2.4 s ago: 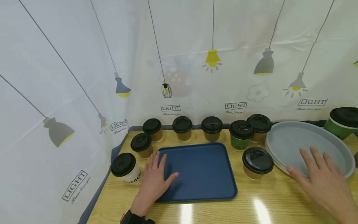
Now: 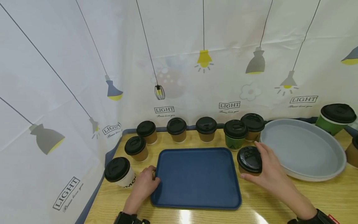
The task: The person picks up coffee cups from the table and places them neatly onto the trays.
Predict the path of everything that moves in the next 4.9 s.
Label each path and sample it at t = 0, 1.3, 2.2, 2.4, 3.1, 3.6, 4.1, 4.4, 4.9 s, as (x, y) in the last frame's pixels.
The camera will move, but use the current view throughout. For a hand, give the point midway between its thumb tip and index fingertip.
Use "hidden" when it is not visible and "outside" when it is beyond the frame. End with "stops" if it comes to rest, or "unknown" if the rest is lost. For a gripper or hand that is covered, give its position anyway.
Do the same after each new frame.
brown coffee cup with black lid: (250, 163) (244, 156) (221, 155) (222, 154) (227, 155) stops
left hand: (159, 170) (159, 171) (159, 171) (159, 171) (159, 170) (160, 169) (129, 159) (117, 161) (121, 164)
right hand: (245, 155) (239, 149) (218, 149) (220, 151) (235, 175) stops

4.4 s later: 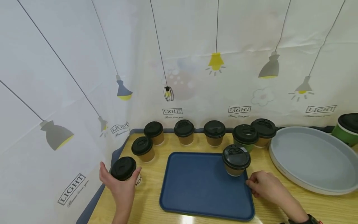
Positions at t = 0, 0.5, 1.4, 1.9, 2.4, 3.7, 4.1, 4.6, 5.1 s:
white lettered coffee cup with black lid: (126, 172) (126, 171) (160, 157) (199, 157) (207, 157) stops
left hand: (124, 161) (128, 164) (165, 152) (202, 151) (209, 152) (199, 154) (169, 151) (141, 145) (144, 144)

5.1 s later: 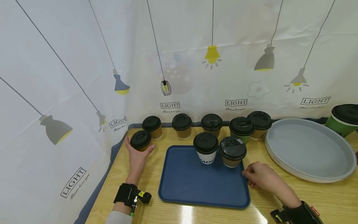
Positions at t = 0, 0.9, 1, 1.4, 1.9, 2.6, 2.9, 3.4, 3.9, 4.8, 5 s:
brown coffee cup with black lid: (142, 142) (139, 141) (140, 140) (156, 142) (172, 146) (181, 150) stops
left hand: (142, 139) (142, 137) (143, 136) (158, 137) (174, 142) (182, 145) (182, 146) (183, 146) (171, 143) (149, 124) (150, 123)

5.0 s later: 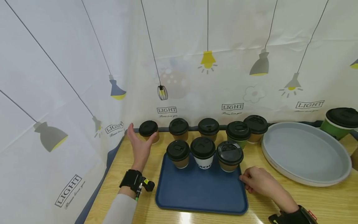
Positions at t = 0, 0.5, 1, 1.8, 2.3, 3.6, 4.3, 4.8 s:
brown coffee cup with black lid: (149, 132) (149, 131) (150, 131) (147, 132) (143, 129) (173, 151) (202, 173) (226, 189)
left hand: (146, 127) (149, 127) (149, 129) (150, 131) (149, 128) (179, 147) (206, 169) (226, 184)

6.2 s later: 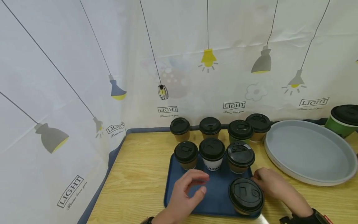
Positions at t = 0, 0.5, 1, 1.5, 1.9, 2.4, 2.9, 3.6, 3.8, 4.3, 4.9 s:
brown coffee cup with black lid: (180, 129) (180, 129) (180, 129) (181, 129) (180, 128) (173, 122) (174, 121) (197, 140) (203, 146) (214, 167) (218, 183)
left hand: (206, 177) (169, 139) (174, 126) (179, 125) (179, 125) (171, 118) (173, 117) (191, 134) (196, 140) (206, 158) (213, 174)

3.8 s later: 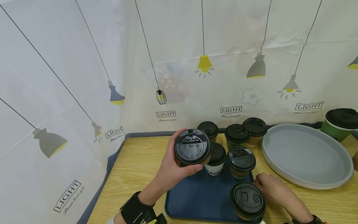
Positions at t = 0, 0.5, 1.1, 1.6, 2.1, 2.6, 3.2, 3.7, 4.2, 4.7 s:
brown coffee cup with black lid: (192, 148) (204, 169) (211, 185) (212, 191) (212, 191) (221, 187) stops
left hand: (193, 143) (203, 161) (210, 177) (213, 185) (213, 186) (203, 182) (177, 152) (179, 135) (184, 131) (194, 131)

